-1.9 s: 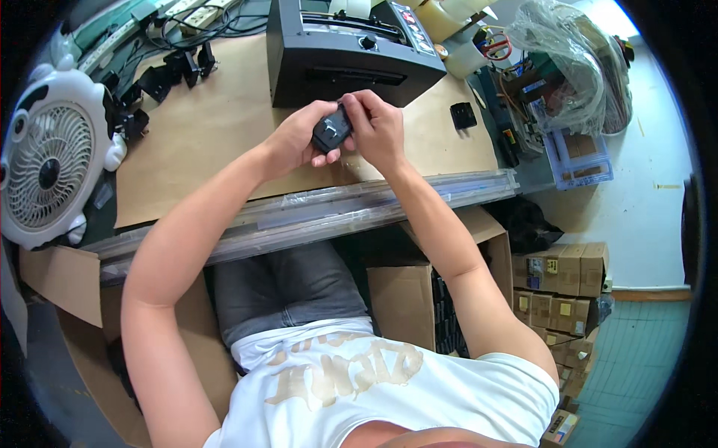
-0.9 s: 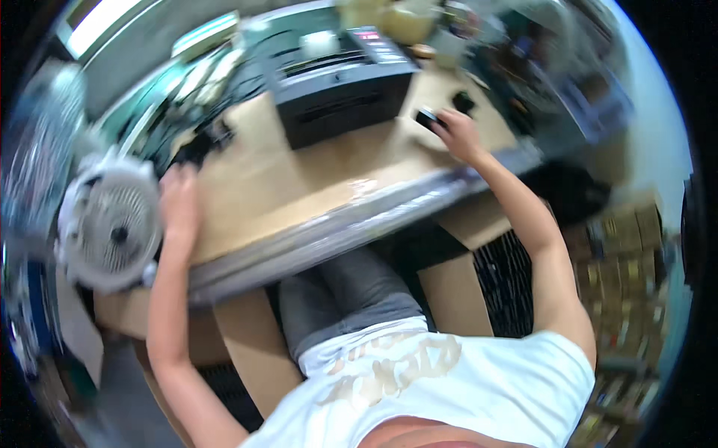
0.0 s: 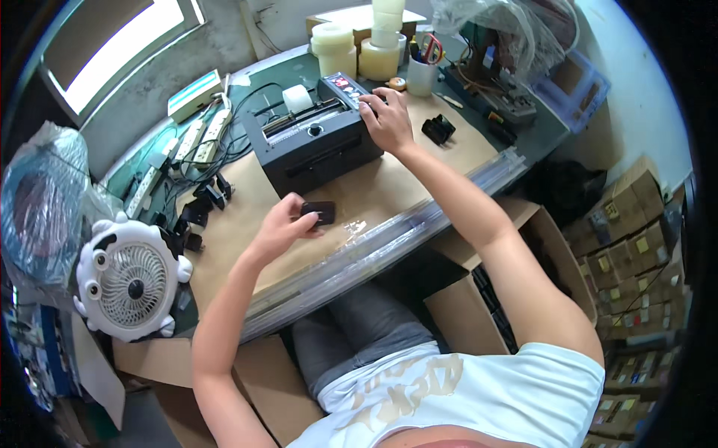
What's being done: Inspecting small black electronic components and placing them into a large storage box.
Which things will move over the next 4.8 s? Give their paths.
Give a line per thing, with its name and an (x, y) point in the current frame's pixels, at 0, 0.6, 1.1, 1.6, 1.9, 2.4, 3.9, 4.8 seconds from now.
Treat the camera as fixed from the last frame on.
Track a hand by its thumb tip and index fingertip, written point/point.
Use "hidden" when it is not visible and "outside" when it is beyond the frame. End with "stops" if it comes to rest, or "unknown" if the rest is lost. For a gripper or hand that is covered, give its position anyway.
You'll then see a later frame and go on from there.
black plug-in power adapter: (317, 213) (324, 211) (318, 210) (318, 213) (318, 214) (320, 214) (401, 167) (427, 127)
left hand: (309, 215)/(305, 219) (322, 220)/(321, 209) (310, 202)/(327, 207) (309, 203)/(329, 209) (310, 205)/(327, 210) (315, 209)/(328, 211) (305, 195)/(317, 208) (224, 195)/(209, 198)
right hand: (362, 106)/(362, 94) (355, 141)/(353, 147) (324, 186)/(327, 190) (321, 198)/(329, 200) (321, 200)/(330, 200) (320, 200)/(330, 199) (415, 168)/(416, 164) (421, 139)/(422, 135)

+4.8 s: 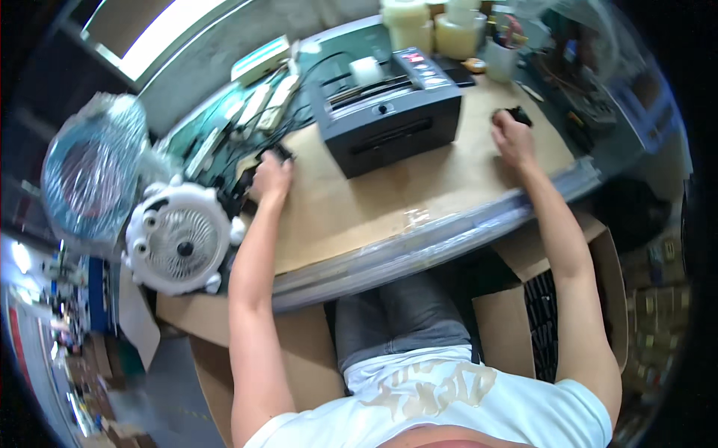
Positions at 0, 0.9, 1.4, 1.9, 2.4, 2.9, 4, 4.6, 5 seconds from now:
black plug-in power adapter: (267, 160) (386, 198) (376, 192) (372, 197) (374, 196) (374, 194) (421, 181) (493, 127) (491, 127)
black plug-in power adapter: (283, 152) (283, 152) (283, 152) (283, 152) (283, 152) (283, 152) (283, 152) (298, 167) (301, 167)
left hand: (286, 162)/(271, 164) (376, 202)/(395, 181) (370, 179)/(392, 184) (370, 182)/(390, 186) (374, 193)/(388, 187) (373, 187)/(388, 187) (374, 175)/(381, 186) (315, 166)/(299, 157) (305, 174)/(298, 176)
right hand: (496, 130)/(498, 125) (435, 122)/(433, 124) (399, 159)/(401, 164) (384, 185)/(390, 190) (385, 188)/(391, 191) (385, 187)/(388, 182) (440, 185)/(430, 176) (507, 123)/(515, 121) (453, 85)/(452, 73)

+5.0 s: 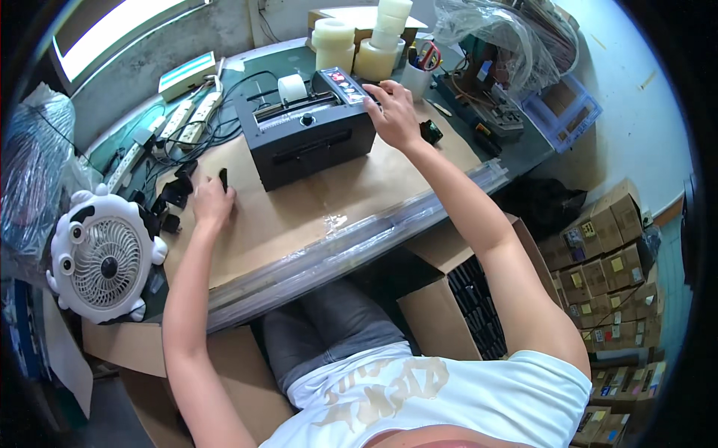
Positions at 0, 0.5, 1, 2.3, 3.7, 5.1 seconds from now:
black plug-in power adapter: (223, 179) (304, 199) (302, 200) (298, 198) (395, 139) hidden
black plug-in power adapter: (171, 223) (171, 223) (171, 223) (171, 223) (159, 218) (296, 198)
left hand: (225, 188)/(218, 191) (297, 202)/(308, 192) (292, 185)/(311, 192) (298, 200)/(307, 193) (175, 212)/(174, 213) (302, 186)/(305, 191)
right hand: (372, 101)/(372, 90) (350, 140)/(349, 147) (318, 165)/(319, 173) (298, 188)/(301, 185) (406, 145)/(406, 144) (357, 130)/(355, 139)

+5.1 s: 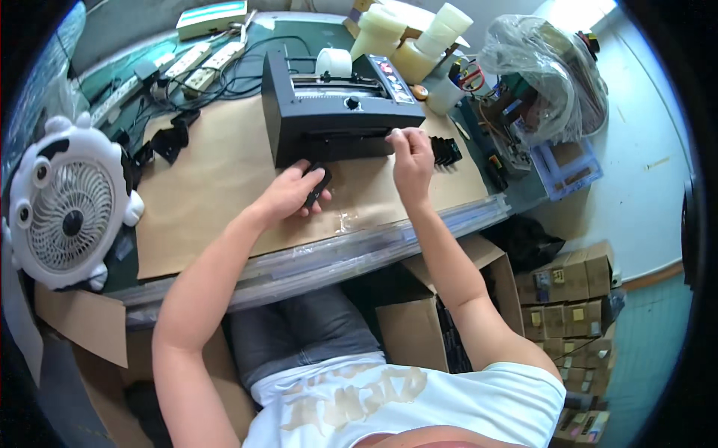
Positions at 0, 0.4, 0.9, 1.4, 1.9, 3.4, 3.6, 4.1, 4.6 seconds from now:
black plug-in power adapter: (315, 186) (312, 189) (311, 190) (306, 197) (305, 199) (307, 200) (307, 202) (302, 200) (302, 195)
left hand: (319, 172)/(318, 178) (319, 164)/(326, 179) (319, 164)/(326, 177) (322, 163)/(328, 176) (322, 164)/(329, 179) (327, 161)/(333, 180) (327, 161)/(334, 181) (326, 159)/(332, 176) (322, 159)/(330, 173)
right hand: (396, 130)/(388, 138) (372, 132)/(372, 138) (372, 134)/(375, 134) (368, 132)/(370, 129) (374, 132)/(376, 133) (370, 129)/(373, 123) (369, 129)/(374, 123) (373, 132)/(373, 127) (366, 148)/(363, 146)

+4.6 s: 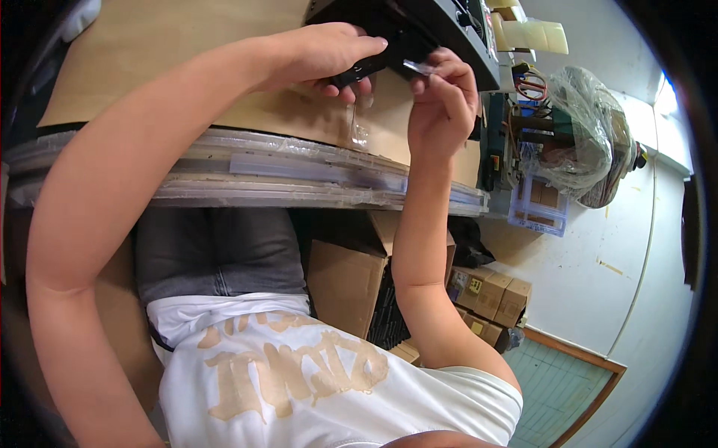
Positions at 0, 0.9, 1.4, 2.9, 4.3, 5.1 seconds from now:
left hand: (384, 47)/(373, 69) (385, 31)/(378, 68) (385, 30)/(378, 73) (391, 30)/(382, 74) (372, 65)/(377, 78) (374, 52)/(383, 72)
right hand: (443, 72)/(443, 68) (409, 72)/(407, 61) (393, 76)/(404, 49) (393, 65)/(401, 50) (372, 69)/(389, 55) (386, 60)/(383, 51)

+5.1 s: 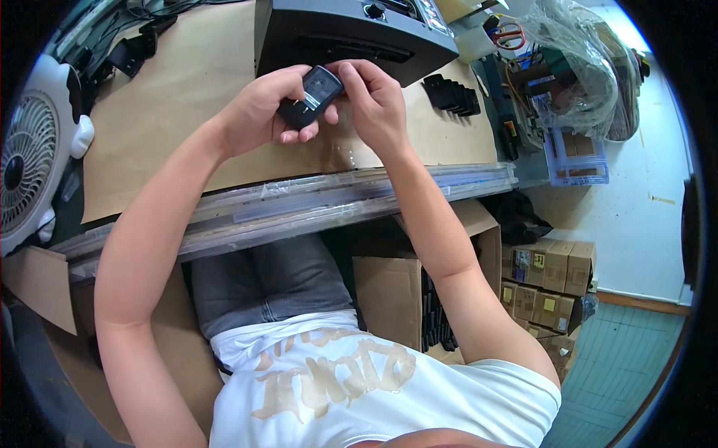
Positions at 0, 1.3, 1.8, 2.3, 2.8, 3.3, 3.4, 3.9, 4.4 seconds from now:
black plug-in power adapter: (310, 97) (375, 133) (439, 86) (431, 83) hidden hidden hidden hidden hidden
black plug-in power adapter: hidden (131, 53) (131, 53) (127, 50) (195, 75) (298, 128) (288, 120) (276, 122) (281, 109)
left hand: (309, 85)/(328, 96) (331, 71)/(351, 117) (318, 103)/(316, 114) (159, 71)/(158, 66) (167, 75)/(168, 66) (303, 129)/(322, 95) (296, 137)/(319, 110) (276, 132)/(276, 110) (295, 88)/(292, 104)
right hand: (326, 85)/(326, 75) (402, 145)/(395, 129) (439, 96)/(448, 94) (436, 93)/(439, 95) (432, 89)/(431, 81) (435, 88)/(432, 83) (439, 89)/(437, 83) (437, 48)/(449, 34) (435, 61)/(431, 63)

